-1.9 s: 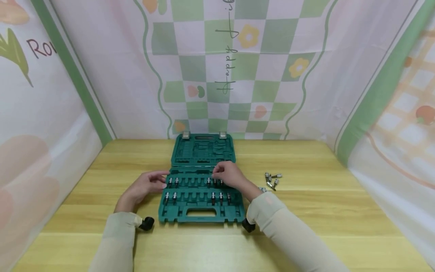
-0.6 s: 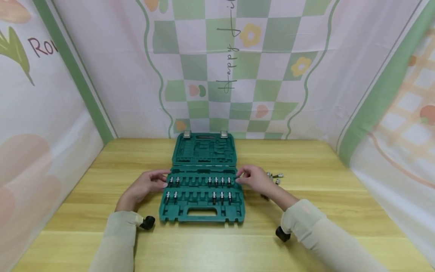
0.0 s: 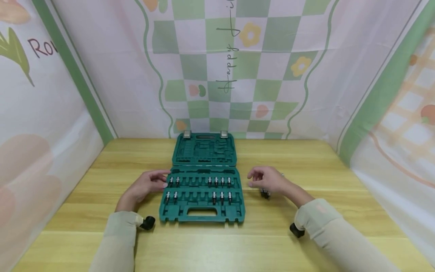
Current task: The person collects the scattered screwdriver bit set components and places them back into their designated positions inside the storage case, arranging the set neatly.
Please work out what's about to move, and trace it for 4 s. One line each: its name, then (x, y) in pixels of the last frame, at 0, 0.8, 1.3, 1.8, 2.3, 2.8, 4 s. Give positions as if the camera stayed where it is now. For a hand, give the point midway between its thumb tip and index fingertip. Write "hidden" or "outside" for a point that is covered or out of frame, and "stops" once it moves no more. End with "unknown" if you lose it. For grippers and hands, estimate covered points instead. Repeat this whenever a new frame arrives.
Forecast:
silver and black bit socket: (262, 192) (262, 192) (261, 190) (259, 187) (256, 182) (252, 176) (235, 174)
right hand: (258, 182) (269, 190) (269, 192) (268, 189) (266, 184) (260, 173) (244, 172)

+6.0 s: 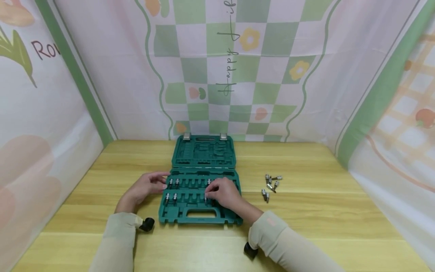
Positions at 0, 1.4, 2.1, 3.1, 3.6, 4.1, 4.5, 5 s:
silver and black bit socket: (264, 194) (264, 194) (264, 194) (264, 194) (264, 194) (263, 193) (262, 190) (258, 184)
right hand: (214, 194) (230, 183) (251, 182) (269, 188) (271, 191) (271, 191) (270, 188) (266, 183)

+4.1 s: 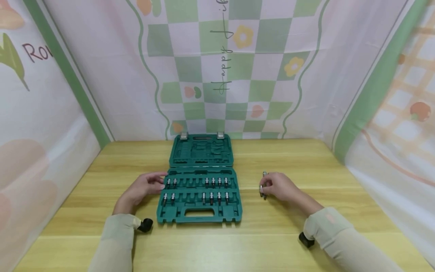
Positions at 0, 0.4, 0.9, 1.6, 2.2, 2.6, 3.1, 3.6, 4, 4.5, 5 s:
silver and black bit socket: (261, 190) (259, 187) (255, 182) (246, 170) (234, 167) (225, 171) (215, 175) (205, 179) (200, 181) stops
right hand: (269, 189) (267, 186) (264, 181) (255, 169) (243, 165) (234, 169) (223, 173) (213, 177) (209, 178) stops

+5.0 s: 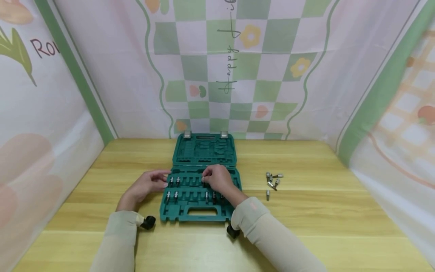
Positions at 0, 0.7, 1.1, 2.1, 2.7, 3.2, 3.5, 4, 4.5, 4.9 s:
right hand: (211, 178) (211, 178) (211, 179) (211, 178) (212, 178) (212, 178) (212, 178) (215, 175) (225, 171) (233, 174)

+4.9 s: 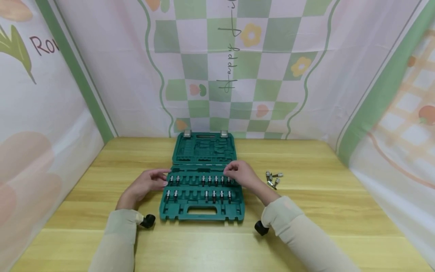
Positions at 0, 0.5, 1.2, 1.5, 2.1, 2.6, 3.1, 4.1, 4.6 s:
silver and black bit socket: (267, 195) (267, 195) (267, 195) (267, 195) (268, 193) (266, 193) (265, 192) (262, 189) (254, 185)
right hand: (233, 173) (249, 177) (266, 187) (269, 191) (275, 194) (275, 194) (272, 190) (271, 190) (262, 186)

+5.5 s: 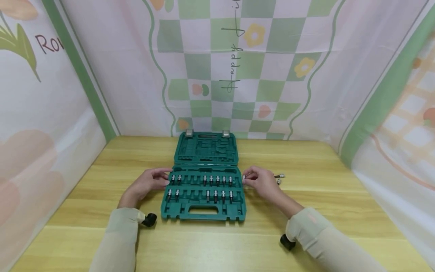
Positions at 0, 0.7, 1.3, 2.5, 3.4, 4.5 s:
silver and black bit socket: (244, 179) (229, 181) (214, 185) (200, 193) stops
right hand: (252, 179) (237, 179) (223, 183) (208, 190) (209, 188) (236, 173)

